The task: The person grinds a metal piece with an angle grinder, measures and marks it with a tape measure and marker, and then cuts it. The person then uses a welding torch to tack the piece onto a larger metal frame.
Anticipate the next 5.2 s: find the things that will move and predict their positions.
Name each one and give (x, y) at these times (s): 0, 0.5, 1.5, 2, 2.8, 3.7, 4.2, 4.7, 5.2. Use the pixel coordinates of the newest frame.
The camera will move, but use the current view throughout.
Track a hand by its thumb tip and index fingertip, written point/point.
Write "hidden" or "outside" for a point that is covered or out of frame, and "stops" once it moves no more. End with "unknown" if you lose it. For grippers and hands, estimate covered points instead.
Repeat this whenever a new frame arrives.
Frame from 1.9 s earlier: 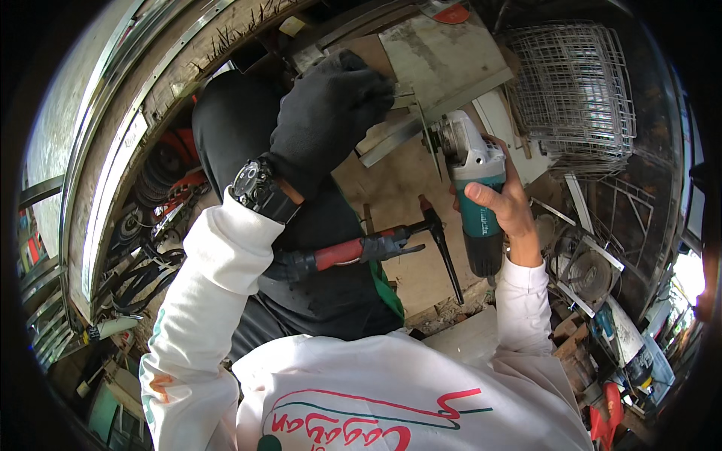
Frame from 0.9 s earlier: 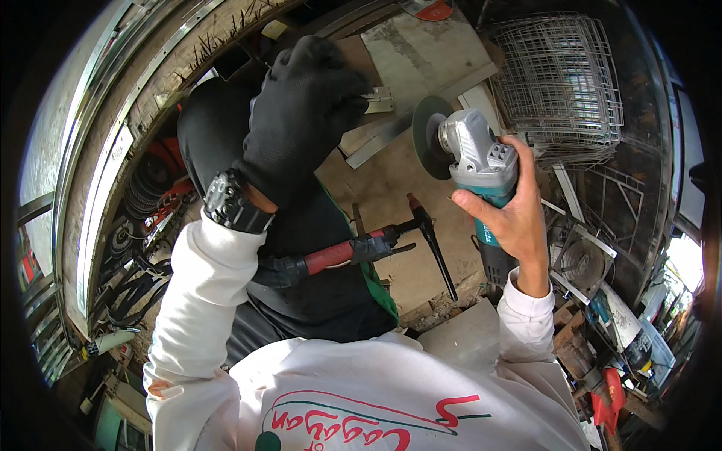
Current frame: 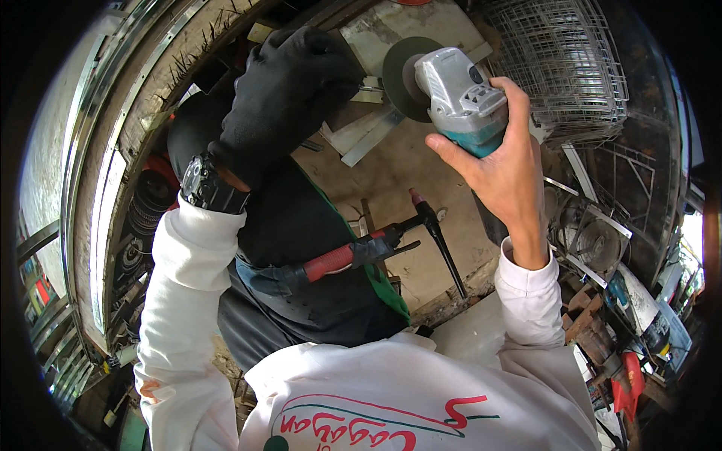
teal and silver angle grinder: (472, 124) (463, 99) (459, 85) (461, 93) (456, 97) (478, 168) (467, 164) (471, 149) (474, 161)
left hand: (337, 91)/(350, 75) (341, 86)/(349, 74) (347, 85)/(349, 74) (346, 86)/(348, 76) (342, 88)/(348, 78) (354, 85)/(338, 78) stops
right hand: (434, 141)/(492, 82) (432, 122)/(481, 55) (428, 109)/(478, 39) (429, 119)/(480, 47) (424, 119)/(476, 49) (456, 171)/(478, 113) (445, 177)/(462, 113) (441, 169)/(479, 96) (444, 183)/(483, 110)

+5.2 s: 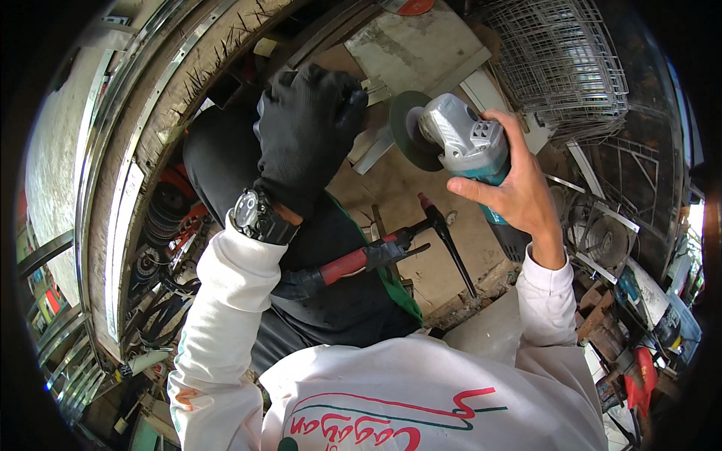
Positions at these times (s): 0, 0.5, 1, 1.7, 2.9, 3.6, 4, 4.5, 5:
teal and silver angle grinder: (478, 165) (494, 188) (488, 184) (470, 165) (478, 136) (469, 115) (469, 112) (462, 103) (492, 138)
small flat metal pieces: (375, 91) (379, 113) (373, 103) (378, 94) (379, 104) (378, 105) (377, 105) (379, 105) (368, 105)
left hand: (360, 99)/(348, 86) (369, 135)/(370, 110) (356, 101)/(348, 88) (366, 101)/(361, 81) (359, 108)/(358, 97) (358, 105)/(355, 91) (359, 106)/(353, 91) (357, 104)/(355, 87) (356, 115)/(354, 78)
right hand: (450, 187)/(485, 115) (471, 197)/(505, 142) (464, 195)/(498, 139) (439, 184)/(482, 115) (444, 150)/(491, 90) (437, 134)/(485, 74) (438, 134)/(488, 72) (432, 126)/(478, 63) (459, 140)/(509, 97)

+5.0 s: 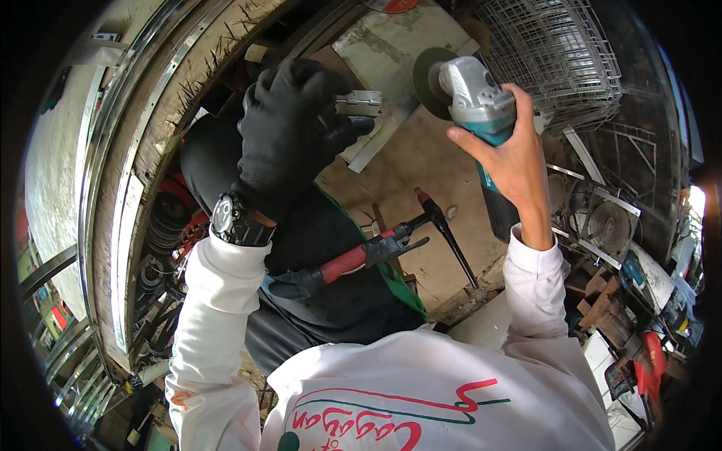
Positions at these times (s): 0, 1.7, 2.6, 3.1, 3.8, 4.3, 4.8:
teal and silver angle grinder: (485, 129) (469, 173) (457, 173) (471, 173) (461, 114) (455, 97) (470, 109)
left hand: (349, 115)/(344, 79) (353, 116)/(357, 99) (341, 112)/(349, 97) (343, 111)/(349, 92) (340, 108)/(352, 95) (336, 111)/(352, 95) (356, 121)/(370, 94)
right hand: (452, 133)/(500, 87) (438, 191)/(482, 124) (428, 201)/(470, 127) (440, 194)/(484, 125) (431, 138)/(476, 73) (430, 123)/(464, 56) (442, 126)/(487, 72)

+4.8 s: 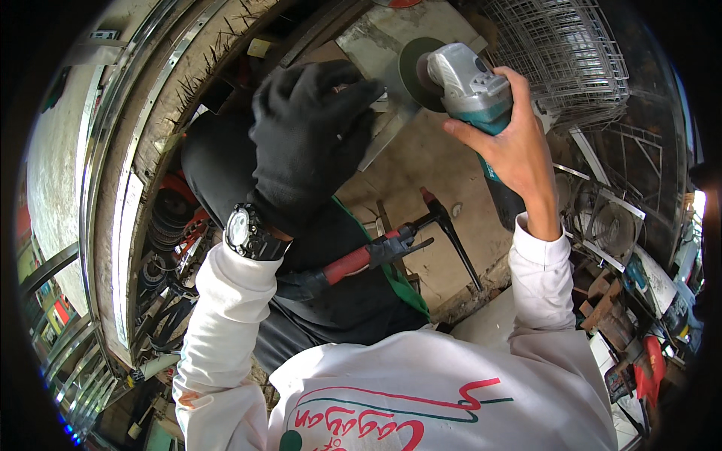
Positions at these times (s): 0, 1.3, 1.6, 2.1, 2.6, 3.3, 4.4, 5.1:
teal and silver angle grinder: (478, 108) (466, 167) (464, 165) (465, 175) (488, 179) (464, 146) (502, 153) (556, 222)
small flat metal pieces: (370, 99) (371, 97) (370, 97) (374, 97) (378, 113) (372, 119) (359, 116) (359, 116)
left hand: (361, 118)/(376, 91) (352, 99)/(348, 83) (352, 98)/(347, 81) (355, 99)/(354, 84) (353, 115)/(355, 104) (350, 115)/(356, 104) (321, 103)/(336, 84) (454, 216)/(457, 179)
right hand: (449, 125)/(496, 71) (435, 197)/(479, 121) (433, 196)/(476, 120) (435, 203)/(479, 126) (456, 194)/(503, 128) (432, 167)/(486, 104) (475, 154)/(526, 110) (585, 211)/(543, 174)

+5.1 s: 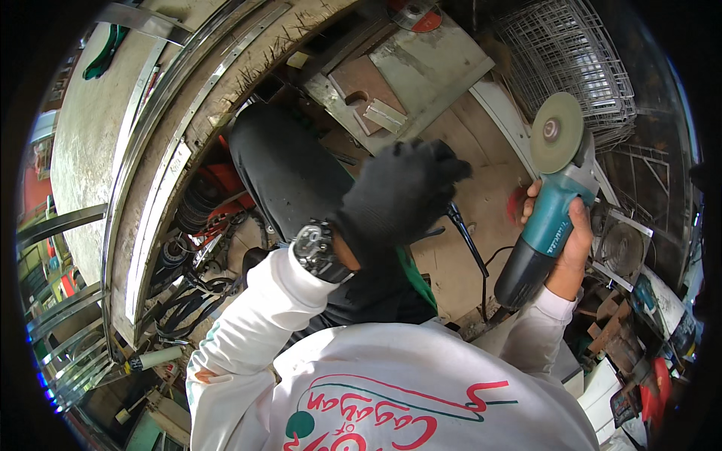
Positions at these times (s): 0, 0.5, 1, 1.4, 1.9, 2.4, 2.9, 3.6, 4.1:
teal and silver angle grinder: (552, 209) (599, 184) (552, 111) (451, 68) (452, 62) (442, 51) stops
small flat metal pieces: (385, 115) (385, 115) (389, 108) (274, 8) outside hidden hidden hidden hidden
long thin steel strip: (179, 130) (179, 130) (179, 130) (179, 130) (179, 130) (179, 130) (179, 130) (179, 130) (150, 204)
left hand: (460, 201)/(463, 170) (564, 279)/(549, 224) (389, 134)/(393, 107) (290, 15)/(292, 16) outside (190, 248)/(187, 239) (245, 274)/(243, 264) (190, 135)/(179, 122) (166, 186)/(160, 181)
right hand: (579, 200)/(542, 175) (612, 173)/(573, 143) (531, 144)/(533, 126) (445, 100)/(453, 87) (441, 88)/(452, 87) (427, 82)/(464, 69) (439, 83)/(474, 72) (529, 194)/(554, 157) (498, 207)/(508, 187)

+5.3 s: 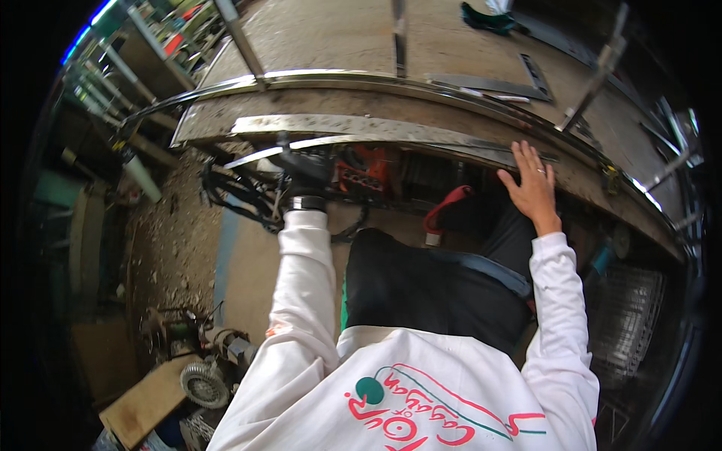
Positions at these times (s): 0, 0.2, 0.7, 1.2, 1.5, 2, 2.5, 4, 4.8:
long thin steel strip: (367, 138) (377, 114) (433, 123) (446, 127) (463, 133) stops
yellow and black tape measure: (613, 179) (613, 179) (613, 179) (610, 174) (587, 177) (538, 188) (494, 146) stops
left hand: (300, 128)/(309, 125) (282, 98)/(294, 95) (400, 113)/(396, 95) (470, 165)/(476, 126) (534, 191)/(533, 137) (537, 204)/(545, 174) (492, 157)/(501, 132) (512, 156)/(509, 150) (504, 165)/(514, 145)
right hand: (501, 172)/(516, 142) (507, 171)/(524, 144) (510, 187)/(534, 155) (596, 168)/(625, 166) (587, 174)/(591, 161) (578, 198)/(572, 194) (575, 184)/(577, 179) (571, 184)/(572, 180) (570, 187)/(571, 181)

